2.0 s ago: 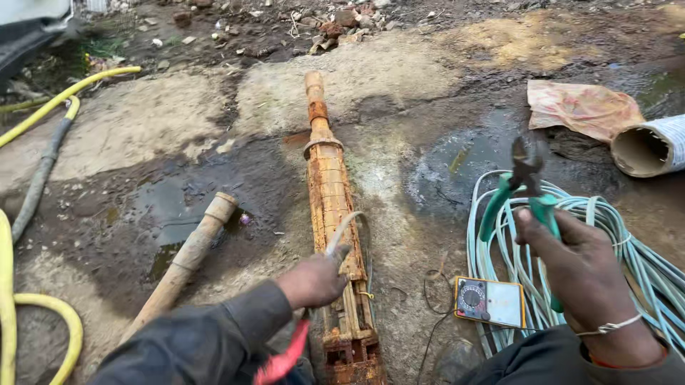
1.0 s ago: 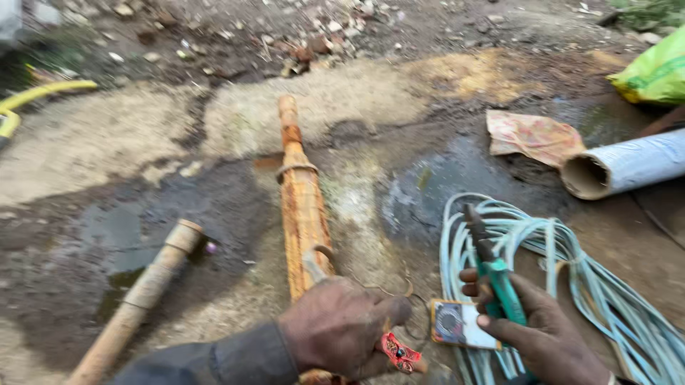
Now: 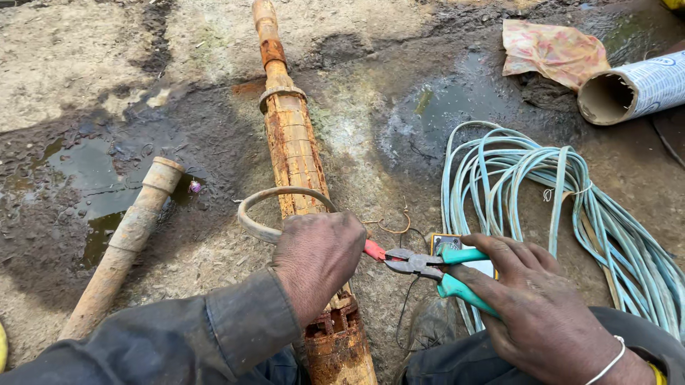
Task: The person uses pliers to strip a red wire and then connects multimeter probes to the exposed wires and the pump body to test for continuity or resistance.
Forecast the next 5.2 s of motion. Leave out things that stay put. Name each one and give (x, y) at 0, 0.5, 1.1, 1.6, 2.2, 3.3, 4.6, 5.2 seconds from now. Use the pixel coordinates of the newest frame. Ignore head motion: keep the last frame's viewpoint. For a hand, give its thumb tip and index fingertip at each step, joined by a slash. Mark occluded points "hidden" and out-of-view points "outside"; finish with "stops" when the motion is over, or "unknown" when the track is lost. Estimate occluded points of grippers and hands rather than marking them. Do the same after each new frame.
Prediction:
green-handled pliers: (444, 269) (441, 271) (530, 246) (505, 281) (492, 327) (496, 300) (479, 327) (480, 308)
grey pump cable with red taped end: (372, 250) (375, 260) (396, 268) (401, 262) (417, 285) (420, 292) (420, 299) (406, 295)
left hand: (344, 240)/(333, 244) (338, 275)/(334, 258) (380, 275)/(390, 258) (380, 269)/(380, 247) (406, 302)/(400, 275) (382, 298)/(378, 287) (383, 307)/(388, 278) (410, 280)/(402, 259)
right hand: (483, 312)/(453, 273) (463, 297)/(446, 266) (524, 281)/(510, 257) (496, 285)/(471, 282) (460, 315)/(460, 299) (510, 326)/(488, 259) (468, 341)/(476, 321) (456, 281)/(456, 303)

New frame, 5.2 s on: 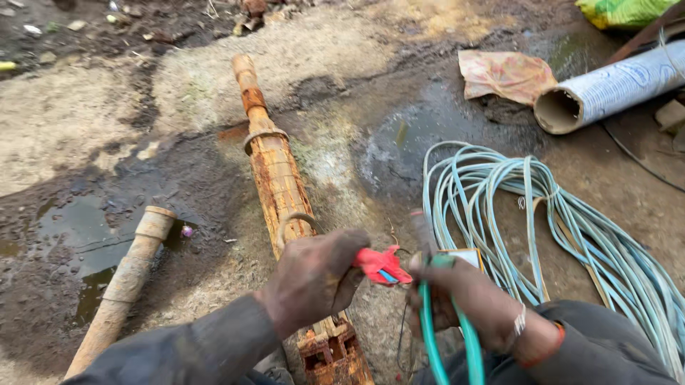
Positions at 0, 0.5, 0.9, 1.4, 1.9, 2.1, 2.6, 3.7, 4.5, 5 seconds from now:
green-handled pliers: (439, 283) (429, 291) (426, 302) (429, 307) (431, 300) (435, 307) (434, 291) (444, 317) (437, 268) (433, 281)
grey pump cable with red taped end: (375, 263) (356, 255) (377, 291) (381, 294) (384, 291) (386, 294) (375, 238) (387, 283) (372, 252) (383, 220)
left hand: (376, 253)/(369, 238) (347, 268)/(354, 241) (360, 296)/(357, 284) (353, 294)/(360, 280) (348, 294)/(364, 274) (351, 295)/(371, 274) (359, 255)/(355, 241) (366, 305)/(367, 288) (367, 257)/(365, 243) (380, 228)/(350, 225)
right hand: (419, 265)/(421, 282) (419, 312)/(410, 299) (421, 316)/(404, 271) (433, 321)/(412, 271) (449, 316)/(412, 262) (448, 323)/(415, 269) (431, 303)/(420, 251) (436, 341)/(410, 316) (445, 288)/(414, 271) (425, 305)/(425, 258)

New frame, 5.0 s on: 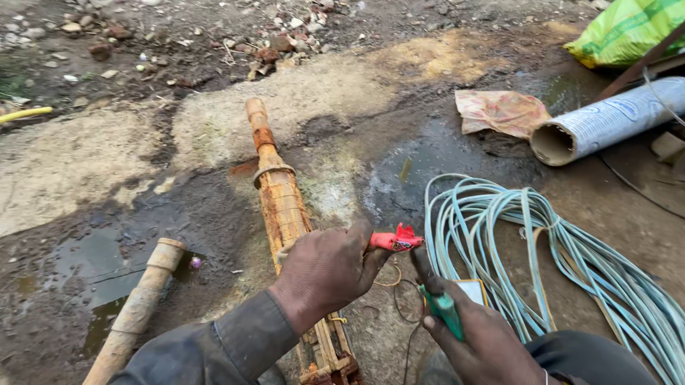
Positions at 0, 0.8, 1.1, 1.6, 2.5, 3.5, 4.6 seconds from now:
green-handled pliers: (439, 299) (444, 276) (431, 274) (438, 271) (410, 311) (440, 288) hidden
grey pump cable with red taped end: (390, 241) (394, 212) (405, 214) (423, 218) (404, 229) (323, 194) (335, 239)
thin black multimeter probe leads: (407, 315) (407, 315) (407, 315) (407, 315) (407, 315) (407, 315) (404, 295)
left hand: (387, 248)/(359, 245) (391, 248)/(394, 231) (398, 249)/(397, 209) (420, 249)/(407, 214) (374, 234)/(405, 230) (305, 177)/(319, 215) (336, 206)/(343, 243)
right hand: (431, 323)/(430, 278) (429, 288)/(445, 241) (420, 284)/(444, 229) (433, 275)/(459, 237) (440, 346)/(400, 340) (439, 306)/(433, 292) (389, 330)/(390, 299)

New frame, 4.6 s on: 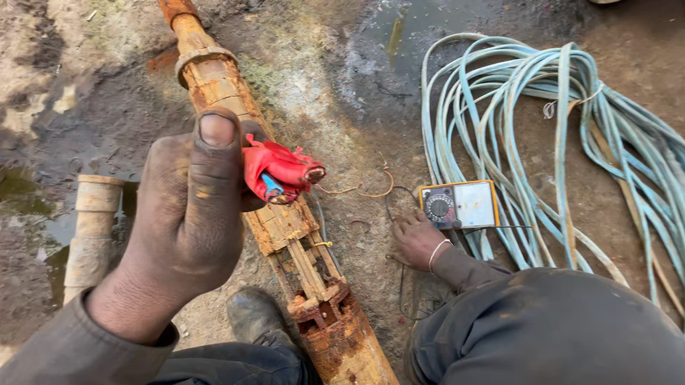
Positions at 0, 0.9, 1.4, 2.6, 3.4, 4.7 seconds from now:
grey pump cable with red taped end: (276, 169) (394, 304) (375, 266) (375, 253) (227, 312) (368, 222)
thin black multimeter probe leads: (398, 203) (394, 240) (405, 258) (406, 258) (409, 271) (414, 271)
left hand: (215, 122)/(279, 187) (374, 289)/(397, 273) (363, 253)/(373, 246) (367, 260)/(364, 226) (365, 277)/(361, 260) (360, 193)/(365, 162)
right hand: (383, 250)/(381, 214) (408, 247)/(395, 229) (410, 282)/(401, 264) (413, 258)/(397, 257) (411, 268)/(403, 265) (408, 279)/(400, 278)

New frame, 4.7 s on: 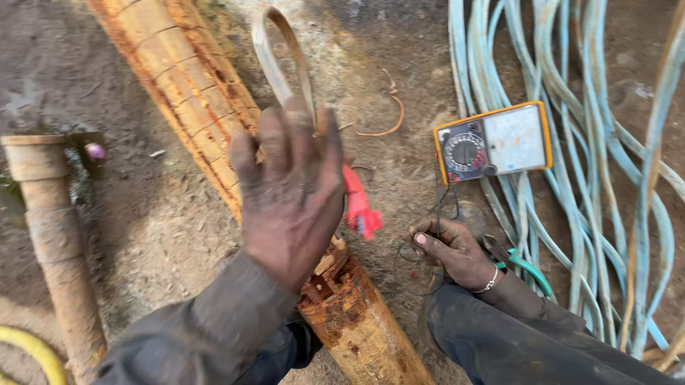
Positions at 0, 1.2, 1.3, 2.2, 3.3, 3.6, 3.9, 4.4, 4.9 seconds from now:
grey pump cable with red taped end: (356, 201) (387, 279) (341, 286) (394, 244) (316, 251) (245, 262) (288, 234) (380, 257) (350, 223)
thin black multimeter probe leads: (428, 227) (467, 244) (441, 257) (434, 217) (435, 232) (445, 223) (383, 213) (395, 205) (399, 220)
left hand: (343, 155)/(345, 105) (412, 265)/(400, 251) (327, 267)/(363, 274) (418, 239)/(386, 225) (298, 258)/(315, 204) (178, 318)/(245, 209) (249, 250)/(284, 206) (390, 262)/(370, 234) (362, 234)/(372, 225)
right hand: (421, 239)/(411, 235) (458, 287)/(445, 286) (467, 275)/(454, 272) (415, 226)/(409, 221) (414, 254)/(406, 243) (419, 249)/(413, 235) (374, 230)/(370, 225) (384, 210)/(375, 217) (390, 232)/(384, 229)

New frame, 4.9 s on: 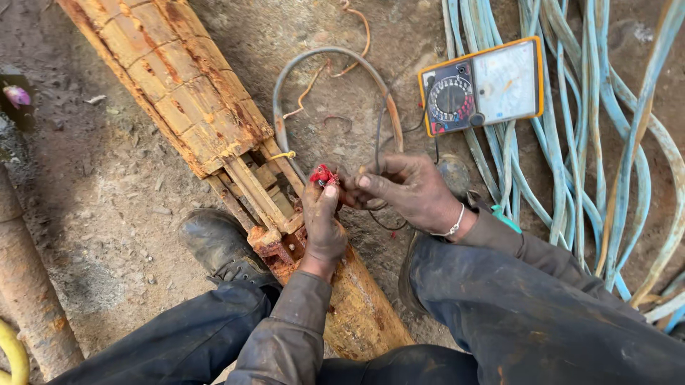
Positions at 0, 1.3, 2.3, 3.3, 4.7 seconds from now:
grey pump cable with red taped end: (323, 176) (342, 177) (345, 176) (378, 179) (384, 182)
thin black multimeter probe leads: (377, 171) (383, 172) (380, 201) (403, 178) (406, 165)
left hand: (335, 187)/(347, 177) (350, 187)/(357, 178) (354, 177)/(372, 169) (394, 186)/(387, 165) (394, 188)/(390, 166)
right hand: (367, 183)/(360, 181) (365, 195)/(363, 185) (395, 128)/(363, 145) (392, 195)/(395, 180) (402, 183)/(406, 168)

